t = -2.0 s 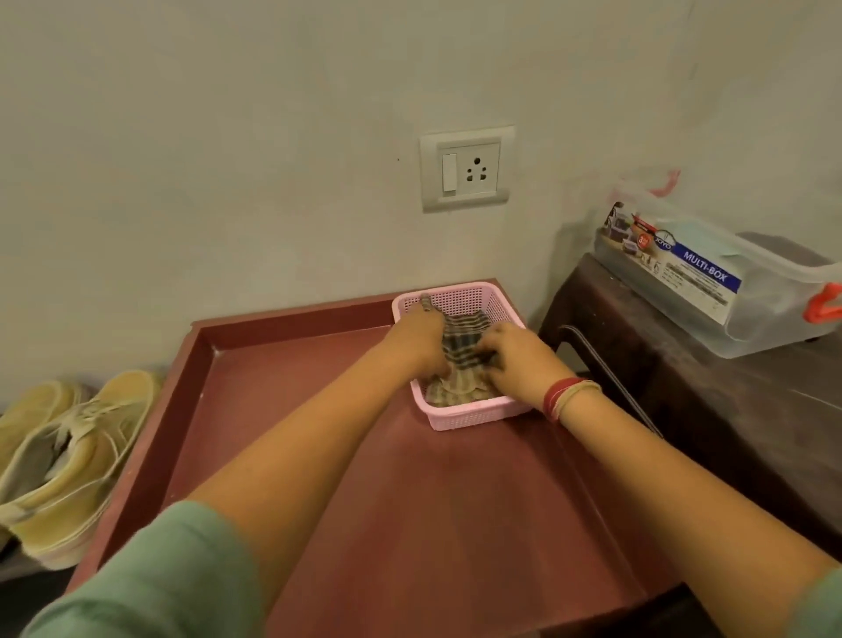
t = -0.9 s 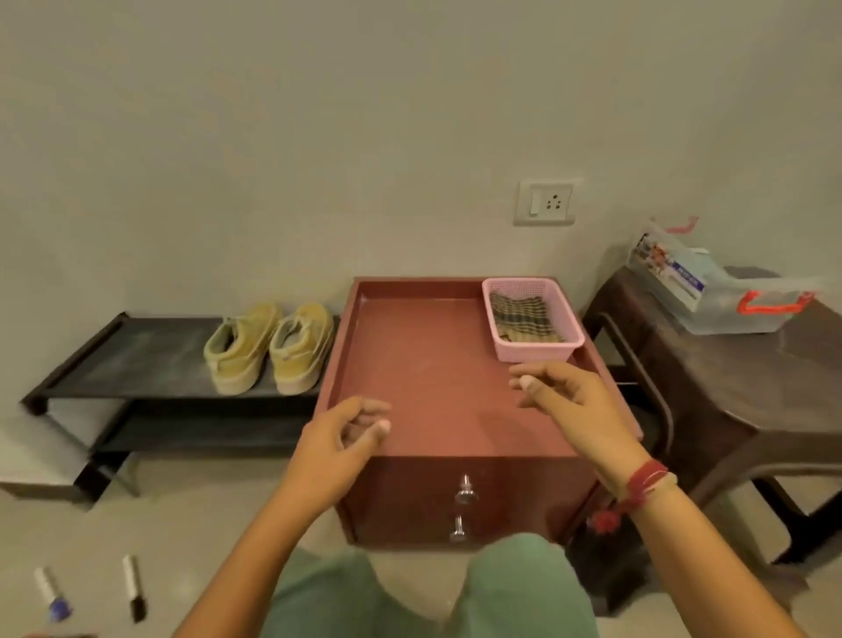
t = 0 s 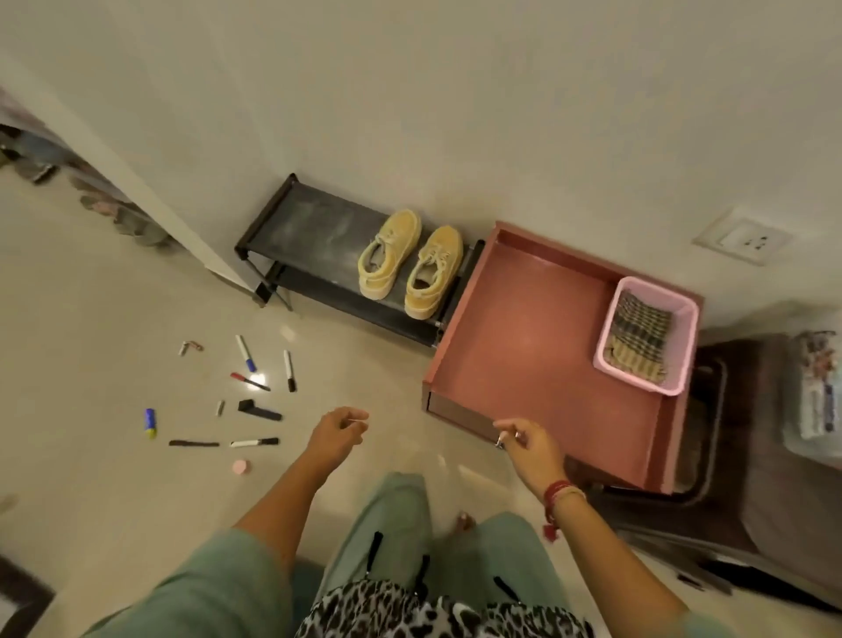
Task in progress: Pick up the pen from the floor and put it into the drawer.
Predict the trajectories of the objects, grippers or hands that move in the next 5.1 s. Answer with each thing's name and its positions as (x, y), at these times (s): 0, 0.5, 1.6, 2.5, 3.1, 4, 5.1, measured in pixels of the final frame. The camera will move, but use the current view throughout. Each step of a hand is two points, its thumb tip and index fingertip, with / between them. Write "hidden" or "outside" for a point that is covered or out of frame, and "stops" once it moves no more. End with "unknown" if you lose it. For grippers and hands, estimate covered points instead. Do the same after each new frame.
white marker with black cap and red band: (289, 371) (289, 371) (289, 371) (289, 374) (233, 385) (231, 433) (235, 469)
white marker with blue cap: (246, 353) (246, 353) (246, 353) (246, 353) (246, 353) (225, 376) (235, 463)
left hand: (361, 425)/(368, 419) (247, 580)/(244, 597) (125, 354)/(127, 356) (247, 410)/(248, 410) (207, 381)/(219, 380) (195, 428)/(220, 426) (224, 455)/(222, 460)
right hand: (504, 436)/(491, 429) (498, 459)/(491, 468) (202, 247)/(191, 248) (273, 357)/(275, 363) (230, 387)/(233, 380) (227, 380)/(227, 377) (256, 382)/(257, 378)

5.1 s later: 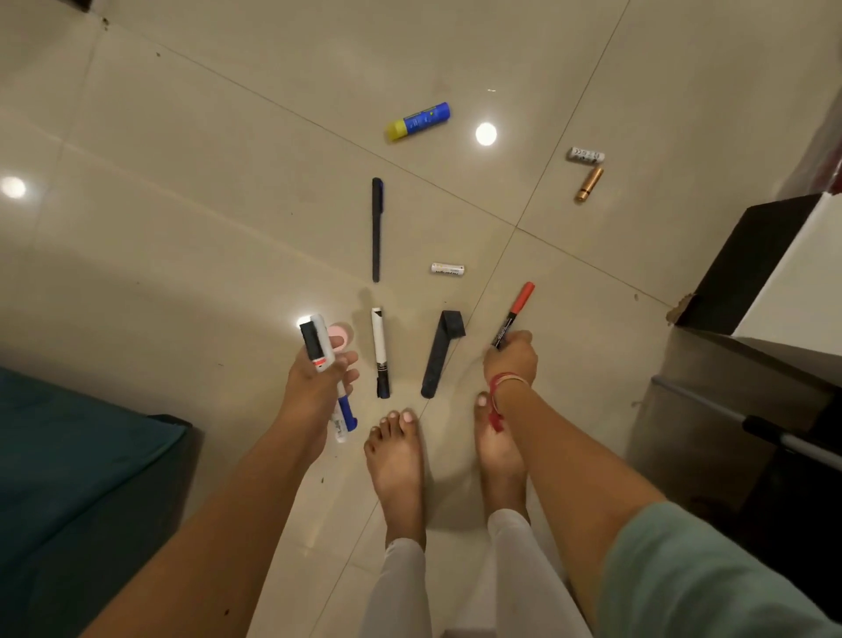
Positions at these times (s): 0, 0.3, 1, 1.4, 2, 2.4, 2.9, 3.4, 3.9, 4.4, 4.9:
white marker with black cap and red band: (322, 366) (314, 362) (252, 357) (241, 355) hidden hidden hidden hidden hidden hidden hidden
white marker with blue cap: (333, 371) (337, 398) (269, 368) (262, 358) (277, 402) (259, 435) hidden hidden hidden hidden hidden
black pen with red cap: (512, 317) (421, 325) (253, 371) (249, 361) (262, 395) (238, 423) hidden hidden hidden hidden hidden
dark blue pen: (376, 229) (376, 229) (374, 219) (283, 343) (294, 409) (284, 456) hidden hidden hidden hidden hidden
white marker with black cap: (380, 351) (380, 351) (380, 351) (380, 351) (379, 342) (342, 360) hidden hidden hidden hidden hidden
left hand: (345, 355)/(337, 340) (344, 326)/(338, 334) (282, 343)/(277, 339) (280, 326)/(280, 330) (317, 384)/(297, 374) (324, 386)/(323, 370) unknown
right hand: (500, 348)/(508, 343) (417, 378)/(417, 366) (370, 246)/(388, 234) (306, 374)/(304, 357) (381, 370)/(391, 359) (353, 416)/(353, 393) unknown

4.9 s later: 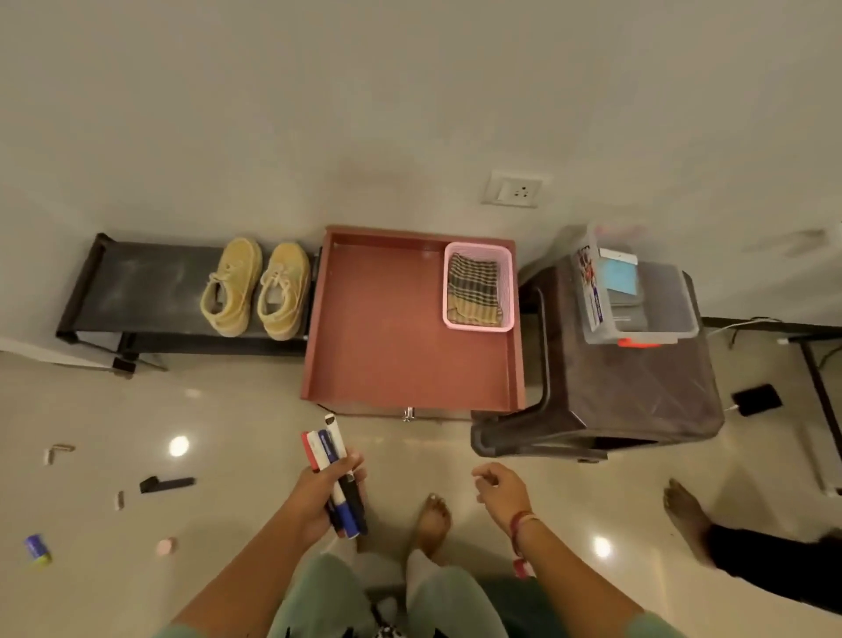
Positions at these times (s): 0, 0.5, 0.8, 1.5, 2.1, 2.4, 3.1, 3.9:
white marker with black cap and red band: hidden hidden hidden hidden hidden hidden (357, 436) (380, 452)
white marker with blue cap: (331, 483) (329, 447) (318, 446) (331, 433) (361, 443) (372, 440) (367, 437) (389, 438)
black pen with red cap: (314, 466) (316, 454) (303, 452) (315, 441) (349, 444) (362, 438) (350, 438) (372, 440)
dark blue pen: (341, 481) (338, 449) (325, 447) (337, 433) (367, 439) (379, 436) (459, 423) (461, 417)
white marker with black cap: (341, 454) (331, 423) (320, 422) (337, 414) (365, 416) (374, 414) (371, 427) (397, 426)
red-brown drawer: (409, 410) (409, 414) (408, 416) (413, 435) stops
left hand: (361, 463)/(359, 459) (351, 443)/(340, 448) (338, 447)/(328, 450) (341, 424)/(339, 437) (374, 432)/(362, 430) (377, 423)/(383, 433) (373, 434)/(376, 431) (396, 437)/(395, 436)
right hand: (481, 484)/(471, 478) (408, 424)/(420, 425) (403, 415)/(408, 420) (432, 443)/(440, 437) (398, 453)/(401, 453) (375, 459)/(378, 453) (467, 439)/(464, 439) (391, 456)/(391, 449)

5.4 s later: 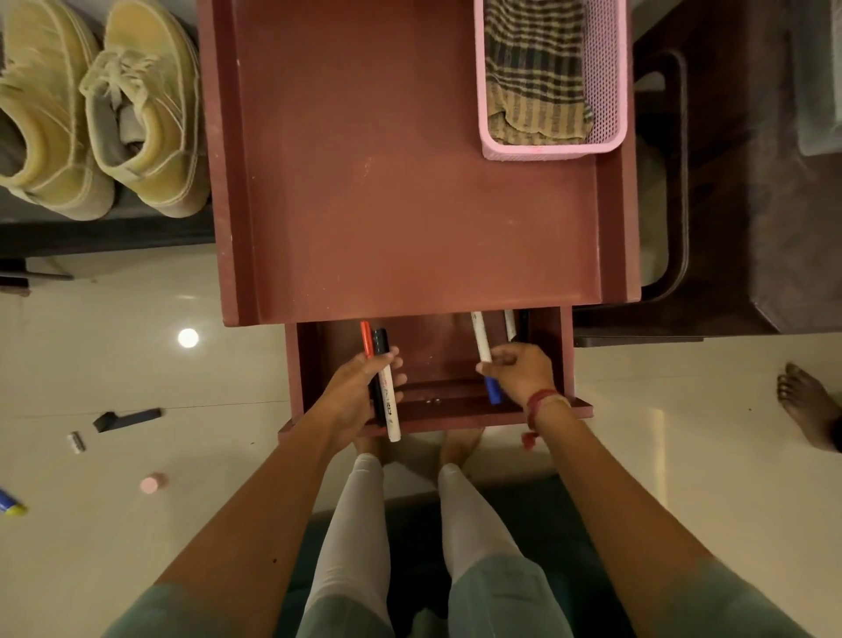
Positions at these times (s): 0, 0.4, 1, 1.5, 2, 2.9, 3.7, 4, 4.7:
white marker with black cap and red band: (388, 387) (382, 397) (398, 377) (474, 355) (501, 347) (498, 331) (498, 331) (498, 331) hidden
white marker with blue cap: (485, 357) (501, 337) (506, 327) (506, 327) (506, 327) (506, 327) (506, 327) (506, 327) hidden
black pen with red cap: (372, 370) (367, 385) (382, 369) (379, 378) (366, 374) (468, 354) (485, 337) (504, 362) hidden
left hand: (393, 356)/(402, 352) (379, 375)/(393, 364) (390, 360)/(399, 347) (384, 363)/(397, 353) (363, 357)/(382, 352) (406, 344)/(406, 343) (363, 363)/(368, 358) (318, 439)/(326, 436) outside
right hand: (478, 369)/(486, 357) (496, 338)/(512, 337) (409, 386)/(413, 376) (468, 354)/(476, 351) (500, 337)/(508, 336) (464, 364)/(469, 359) (477, 347)/(483, 348) (508, 413)/(507, 418) (197, 556)/(167, 597)

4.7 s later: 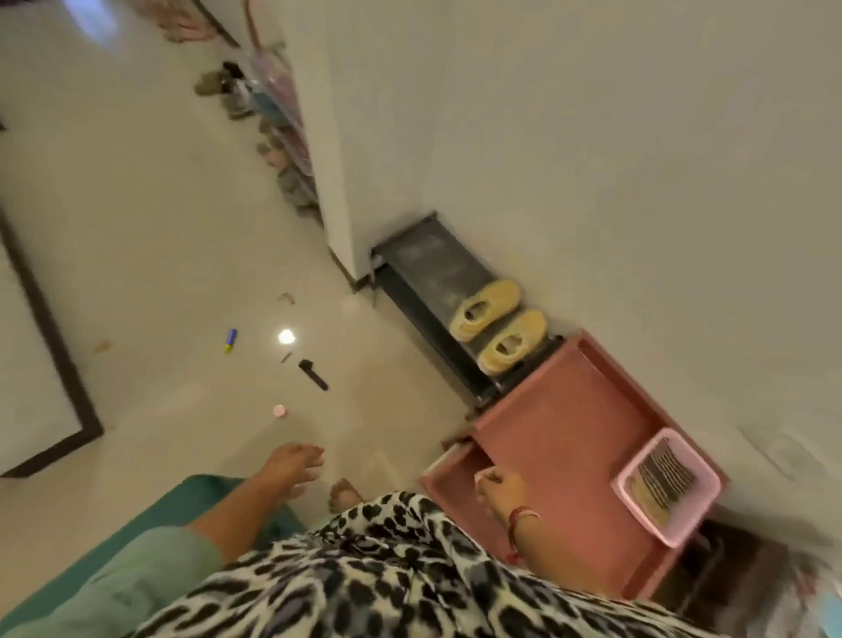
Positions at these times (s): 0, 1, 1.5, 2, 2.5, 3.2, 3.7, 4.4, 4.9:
copper battery: (289, 299) (289, 299) (289, 299) (287, 295) (272, 331) (267, 368) hidden hidden hidden
white battery with black lettering: (277, 295) (277, 295) (277, 295) (277, 295) (277, 295) (269, 301) (275, 374) (276, 404) (285, 423)
white battery: (286, 357) (286, 357) (286, 357) (286, 357) (286, 357) (286, 357) (286, 357) (263, 386) (270, 407)
left hand: (322, 449)/(322, 454) (221, 355)/(232, 360) (239, 315)/(241, 311) (265, 343)/(267, 343) (258, 328)/(269, 325) (250, 359)/(258, 357) (255, 366)/(260, 364) (251, 401)/(264, 396) (259, 415)/(267, 420)
right hand: (480, 488)/(475, 489) (285, 243)/(282, 244) (267, 254)/(264, 255) (282, 296)/(288, 294) (270, 329)/(270, 326) (267, 300)/(269, 300) (267, 356)/(265, 360) (267, 385)/(264, 382) (279, 391)/(278, 393)

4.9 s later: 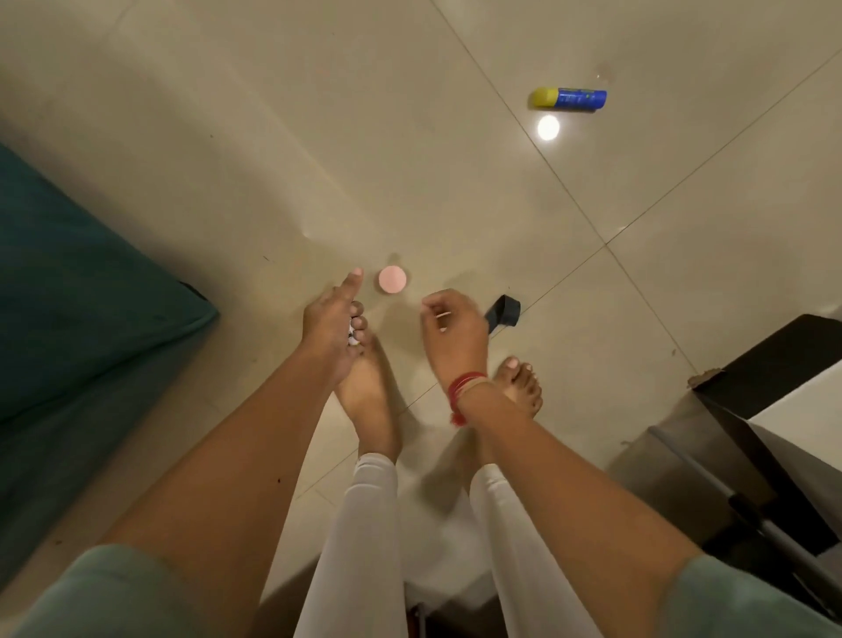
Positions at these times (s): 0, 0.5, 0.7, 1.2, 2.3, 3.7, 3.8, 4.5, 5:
white battery with black lettering: (353, 334) (350, 308) (333, 298) hidden hidden hidden hidden hidden hidden
white battery: (383, 299) (342, 314) (345, 294) hidden hidden hidden hidden hidden hidden
small round pink container: (392, 279) (388, 283) (391, 266) (415, 287) (448, 301) (598, 391) hidden hidden hidden
black strap with loop: (503, 313) (503, 313) (503, 313) (503, 313) (483, 296) (744, 365) hidden hidden hidden
left hand: (362, 269)/(349, 296) (357, 264)/(353, 285) (341, 245)/(347, 272) (436, 230)/(444, 253) (499, 284)/(489, 270) (830, 363)/(734, 272) unknown
right hand: (428, 309)/(421, 306) (395, 279)/(389, 262) (385, 281)/(391, 245) (420, 306)/(446, 229) (488, 268)/(500, 242) unknown

